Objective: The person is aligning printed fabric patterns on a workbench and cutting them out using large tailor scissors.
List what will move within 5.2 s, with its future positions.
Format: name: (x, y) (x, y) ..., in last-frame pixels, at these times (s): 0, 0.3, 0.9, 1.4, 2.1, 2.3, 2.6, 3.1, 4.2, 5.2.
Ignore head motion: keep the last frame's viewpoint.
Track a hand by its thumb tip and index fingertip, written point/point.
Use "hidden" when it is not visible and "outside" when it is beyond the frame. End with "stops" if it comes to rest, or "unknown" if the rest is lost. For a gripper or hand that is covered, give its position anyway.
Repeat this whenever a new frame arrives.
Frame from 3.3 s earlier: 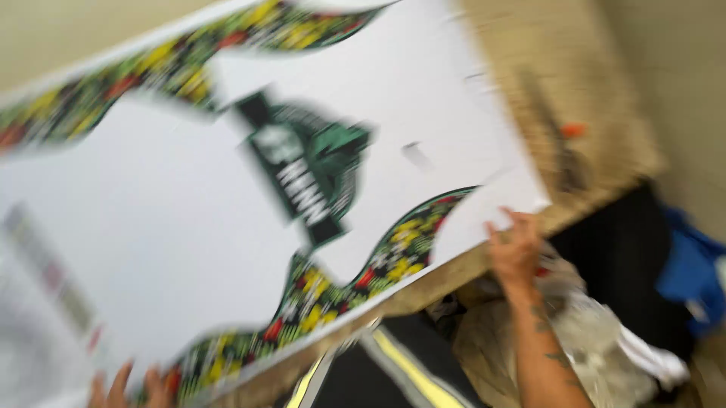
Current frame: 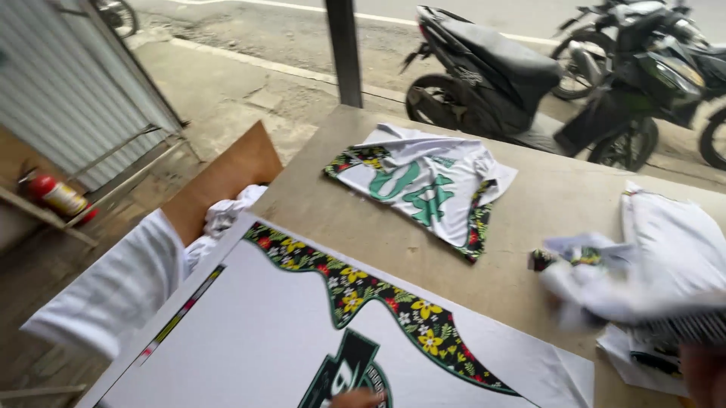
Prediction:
cut white jersey front panel with floral sides and BRENN logo: hidden (494, 389) outside outside outside (236, 371) (273, 360) (249, 280) (314, 329) (263, 369)
left hand: (392, 399)/(404, 384) (458, 389)/(444, 345) outside (192, 359)/(186, 361) (137, 364)/(141, 353) (140, 245)/(138, 251) (208, 267)/(212, 236) (119, 214)/(135, 206) (168, 364)/(172, 350) outside/(87, 397)

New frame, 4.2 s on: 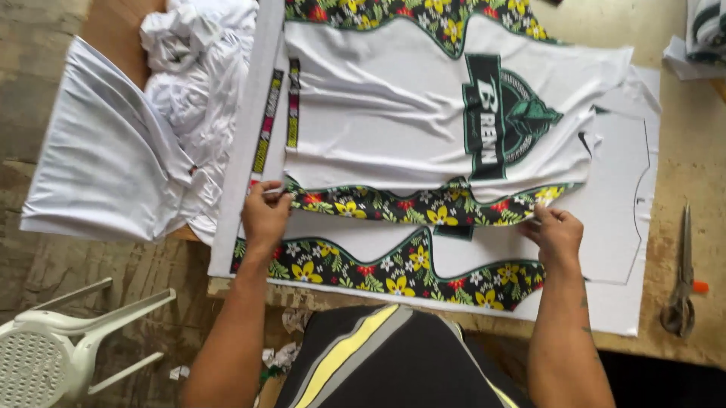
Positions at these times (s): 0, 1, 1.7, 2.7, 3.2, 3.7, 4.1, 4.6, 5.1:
cut white jersey front panel with floral sides and BRENN logo: (437, 113) (402, 164) (393, 177) (392, 163) (408, 163) (423, 161) stops
left hand: (288, 197)/(281, 184) (236, 259)/(224, 251) (231, 264)/(218, 258) (236, 266)/(225, 260) (233, 226)/(227, 225) (269, 164)/(265, 164) (271, 165)/(266, 166) (315, 92)/(303, 70) (345, 79)/(330, 49)
right hand: (534, 205)/(540, 210) (509, 285)/(525, 285) (507, 296)/(514, 303) (496, 295)/(498, 308) (513, 284)/(523, 302) (507, 248)/(513, 262) (508, 254)/(513, 271) (525, 114)/(535, 126) (529, 106)/(538, 118)

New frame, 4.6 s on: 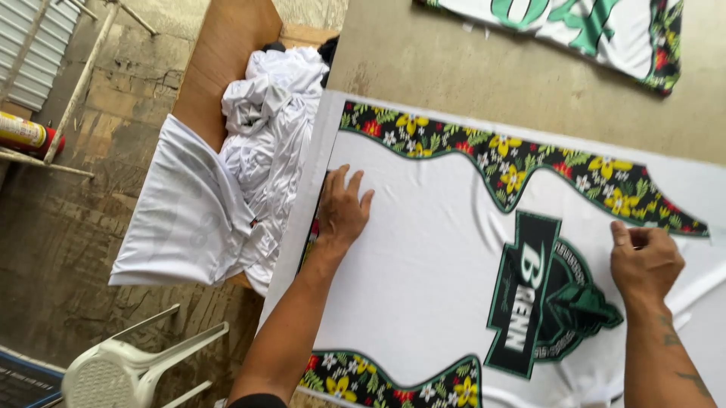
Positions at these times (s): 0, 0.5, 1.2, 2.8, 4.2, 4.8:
cut white jersey front panel with floral sides and BRENN logo: (482, 278) (485, 275) (486, 276) (475, 267) (516, 287) (508, 288)
left hand: (370, 192)/(359, 170) (402, 178)/(389, 147) (352, 131)/(345, 128) unknown
right hand: (617, 224)/(630, 238) (623, 212)/(633, 225) (621, 210)/(631, 224) outside outside outside

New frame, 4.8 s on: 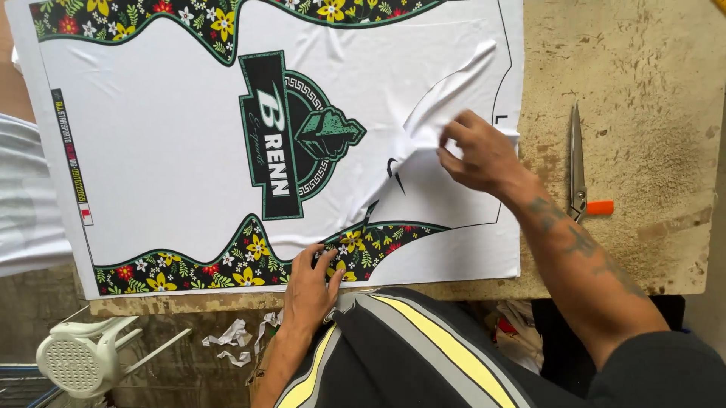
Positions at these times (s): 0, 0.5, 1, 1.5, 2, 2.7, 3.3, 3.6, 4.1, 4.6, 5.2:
cut white jersey front panel with floral sides and BRENN logo: (244, 142) (247, 139) (240, 144) (246, 143) (245, 144) (252, 154) (245, 141) stops
left hand: (340, 271)/(334, 255) (343, 284)/(344, 267) (341, 294)/(346, 274) (347, 294)/(346, 279) (349, 294)/(348, 274) (319, 282)/(316, 268) (339, 295)/(342, 272) (338, 294)/(340, 271) (338, 293)/(339, 273) (337, 290)/(336, 266) (337, 289)/(335, 264)
right hand: (438, 149)/(445, 146) (500, 159)/(509, 140) (515, 74)/(537, 52) (518, 196)/(518, 183) (490, 219)/(507, 217) (480, 194)/(492, 199) (491, 188)/(500, 193) (506, 54)/(516, 64) (540, 57)/(540, 41) (492, 55)/(490, 30) (500, 96)/(508, 77)

